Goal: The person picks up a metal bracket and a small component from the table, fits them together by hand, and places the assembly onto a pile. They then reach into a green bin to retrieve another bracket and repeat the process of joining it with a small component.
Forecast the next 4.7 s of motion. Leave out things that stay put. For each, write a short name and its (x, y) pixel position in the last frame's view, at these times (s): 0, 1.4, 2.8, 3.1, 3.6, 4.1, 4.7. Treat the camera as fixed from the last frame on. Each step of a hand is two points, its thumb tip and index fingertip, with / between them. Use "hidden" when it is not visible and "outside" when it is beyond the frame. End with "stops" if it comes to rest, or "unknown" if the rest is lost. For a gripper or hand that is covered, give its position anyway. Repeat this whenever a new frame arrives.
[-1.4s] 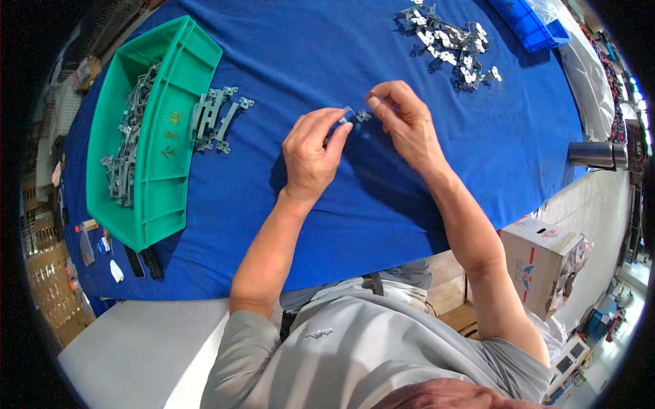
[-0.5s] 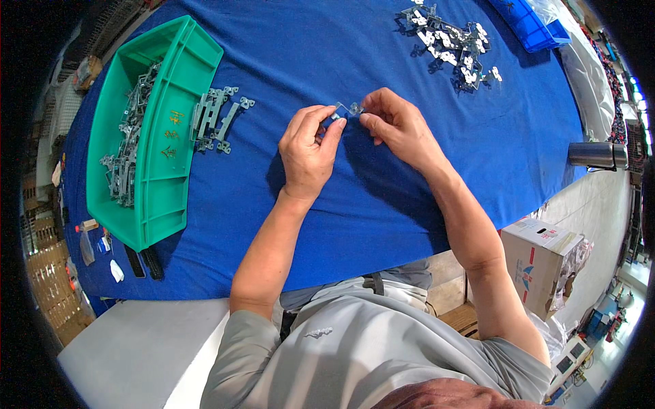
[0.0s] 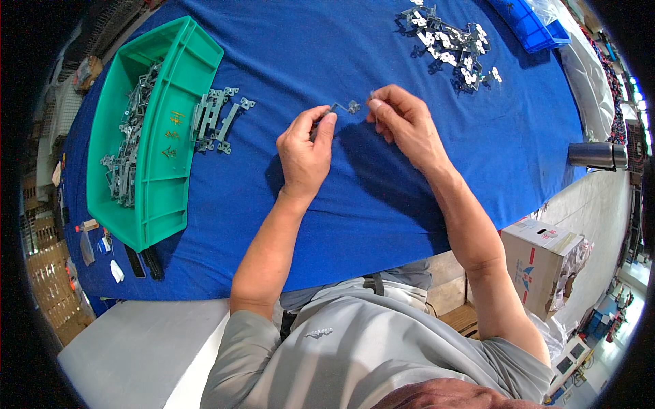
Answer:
right hand: (373, 101)/(370, 103) (362, 115)/(364, 107) (365, 117)/(365, 117) (362, 116)/(363, 110) (361, 113)/(360, 119) (363, 116)/(366, 115) (372, 102)/(370, 106)

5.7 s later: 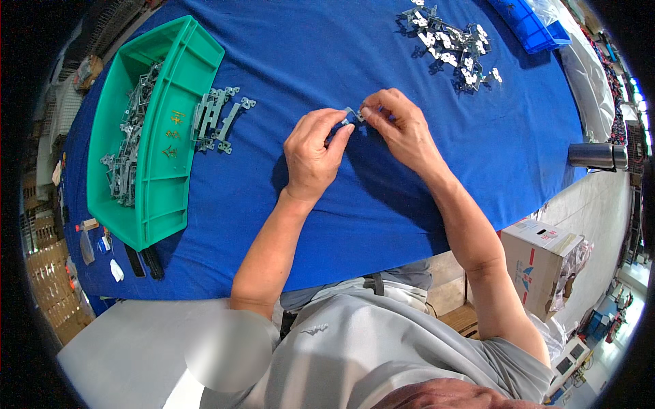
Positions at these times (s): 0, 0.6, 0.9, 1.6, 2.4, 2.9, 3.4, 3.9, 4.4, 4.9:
bent grey metal bracket: (349, 115) (337, 107) (338, 108) (343, 110) (342, 113) (334, 106) (337, 107) (348, 115) (335, 117) (327, 129)
small thin metal pin: hidden hidden hidden (375, 95) (371, 98) (368, 99) (364, 103) (360, 107) (357, 111) (356, 113)
left hand: (347, 123)/(342, 112) (333, 115)/(330, 109) (336, 117)/(330, 108) (344, 121)/(339, 111) (343, 122)/(337, 110) (332, 114)/(328, 108) (338, 118)/(331, 108) (345, 126)/(342, 113) (336, 120)/(329, 105) (316, 111)/(320, 95)
right hand: (364, 113)/(366, 108) (364, 111)/(362, 119) (364, 115)/(365, 117) (377, 98)/(375, 101) (363, 112)/(367, 110) (370, 102)/(365, 110) (363, 116)/(364, 119) (362, 116)/(365, 113) (362, 117)/(362, 109) (353, 130)/(353, 134)

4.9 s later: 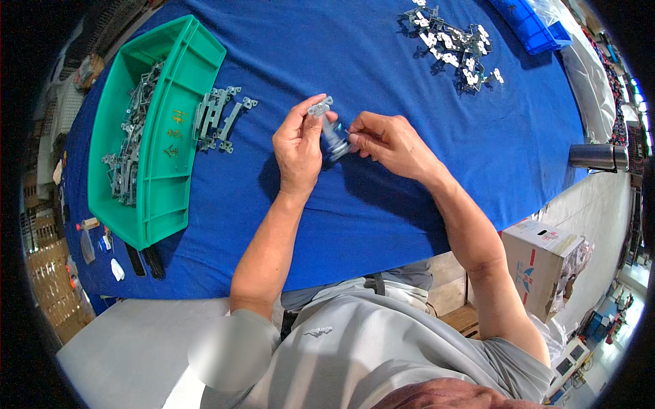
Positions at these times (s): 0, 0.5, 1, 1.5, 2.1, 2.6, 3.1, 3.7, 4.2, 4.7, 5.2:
bent grey metal bracket: (330, 129) (340, 113) (355, 119) (341, 109) (342, 110) (357, 120) (334, 110) (345, 122) (327, 112) (335, 118) (346, 126)
small thin metal pin: (358, 113) (357, 114) (359, 106) (374, 96) (360, 109) (358, 111) (355, 114) (354, 111) (354, 111) (354, 116) (366, 96)
left hand: (319, 110)/(322, 95) (328, 113)/(333, 107) (346, 120)/(345, 110) (335, 116)/(339, 109) (329, 112)/(336, 104) (348, 122)/(350, 112) (325, 113)/(328, 107) (334, 126)/(337, 114) (320, 117)/(322, 111) (323, 122)/(326, 113) (335, 129)/(336, 120)
right hand: (356, 130)/(355, 134) (361, 120)/(362, 118) (367, 109)/(360, 109) (376, 103)/(370, 105) (366, 117)/(366, 120) (365, 112)/(360, 114) (361, 121)/(358, 124) (363, 114)/(353, 114) (361, 118)/(359, 124) (363, 121)/(360, 119) (367, 106)/(364, 110)

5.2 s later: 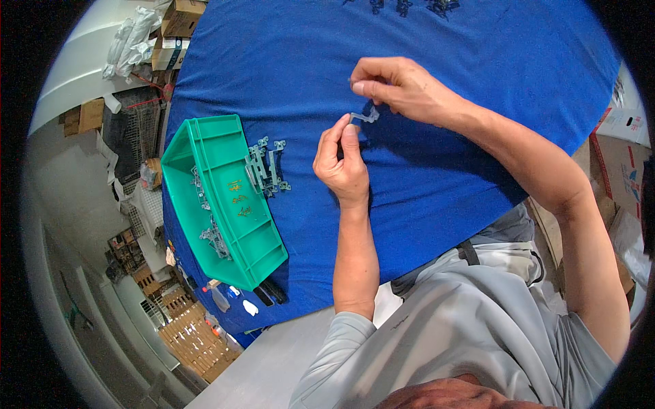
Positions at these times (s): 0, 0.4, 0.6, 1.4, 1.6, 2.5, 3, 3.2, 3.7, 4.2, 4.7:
bent grey metal bracket: (357, 117) (335, 116) (337, 117) (331, 116) (332, 116) (357, 115) (336, 115) (338, 117) (356, 115) (334, 115) (346, 115)
small thin metal pin: (351, 83) (352, 107) (355, 104) (354, 94) (351, 107) stops
left hand: (349, 126)/(347, 116) (329, 125)/(331, 117) (331, 125)/(331, 116) (330, 124)/(331, 117) (328, 125)/(329, 117) (347, 125)/(344, 115) (330, 124)/(332, 116) (332, 125)/(330, 115) (347, 125)/(346, 115) (329, 124)/(331, 116) (335, 126)/(332, 116)
right hand: (356, 92)/(361, 94) (363, 112)/(363, 111) (365, 110)/(367, 107) (356, 99)/(361, 104) (358, 112)/(365, 115) (359, 102)/(367, 107) (361, 110)/(364, 113) (364, 108)/(367, 108) (359, 103)/(367, 109) (361, 110)/(364, 114) (363, 104)/(363, 105)

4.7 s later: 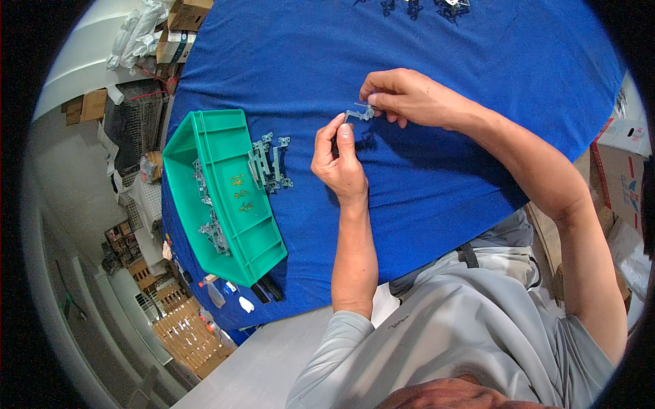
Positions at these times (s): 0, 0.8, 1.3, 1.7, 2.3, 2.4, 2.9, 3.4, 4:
left hand: (342, 124)/(340, 115) (337, 122)/(338, 113) (344, 123)/(344, 114) (355, 122)/(353, 114) (338, 122)/(340, 115) (339, 122)/(340, 114) (352, 123)/(349, 113) (334, 123)/(335, 115) (337, 123)/(338, 114)

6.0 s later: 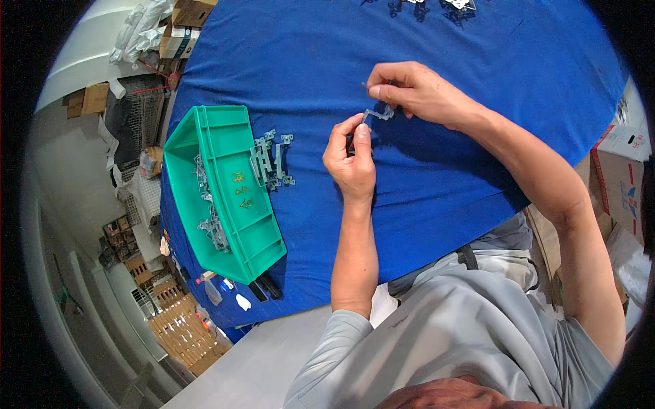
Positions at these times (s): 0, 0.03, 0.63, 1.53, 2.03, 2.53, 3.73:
bent grey metal bracket: (369, 113) (368, 114) (348, 113) (360, 111) (341, 112) (352, 111) (352, 111)
small thin metal pin: (365, 85) (366, 80) (364, 107) (363, 90) (364, 105) (372, 105) (370, 105)
left hand: (360, 125)/(358, 116) (362, 125)/(360, 116) (344, 121)/(347, 112) (355, 120)/(352, 111) (336, 123)/(336, 114) (347, 123)/(345, 114) (346, 122)/(342, 114)
right hand: (373, 92)/(375, 100) (373, 87)/(375, 95) (371, 110)/(374, 111) (374, 97)/(371, 89) (372, 109)/(374, 113) stops

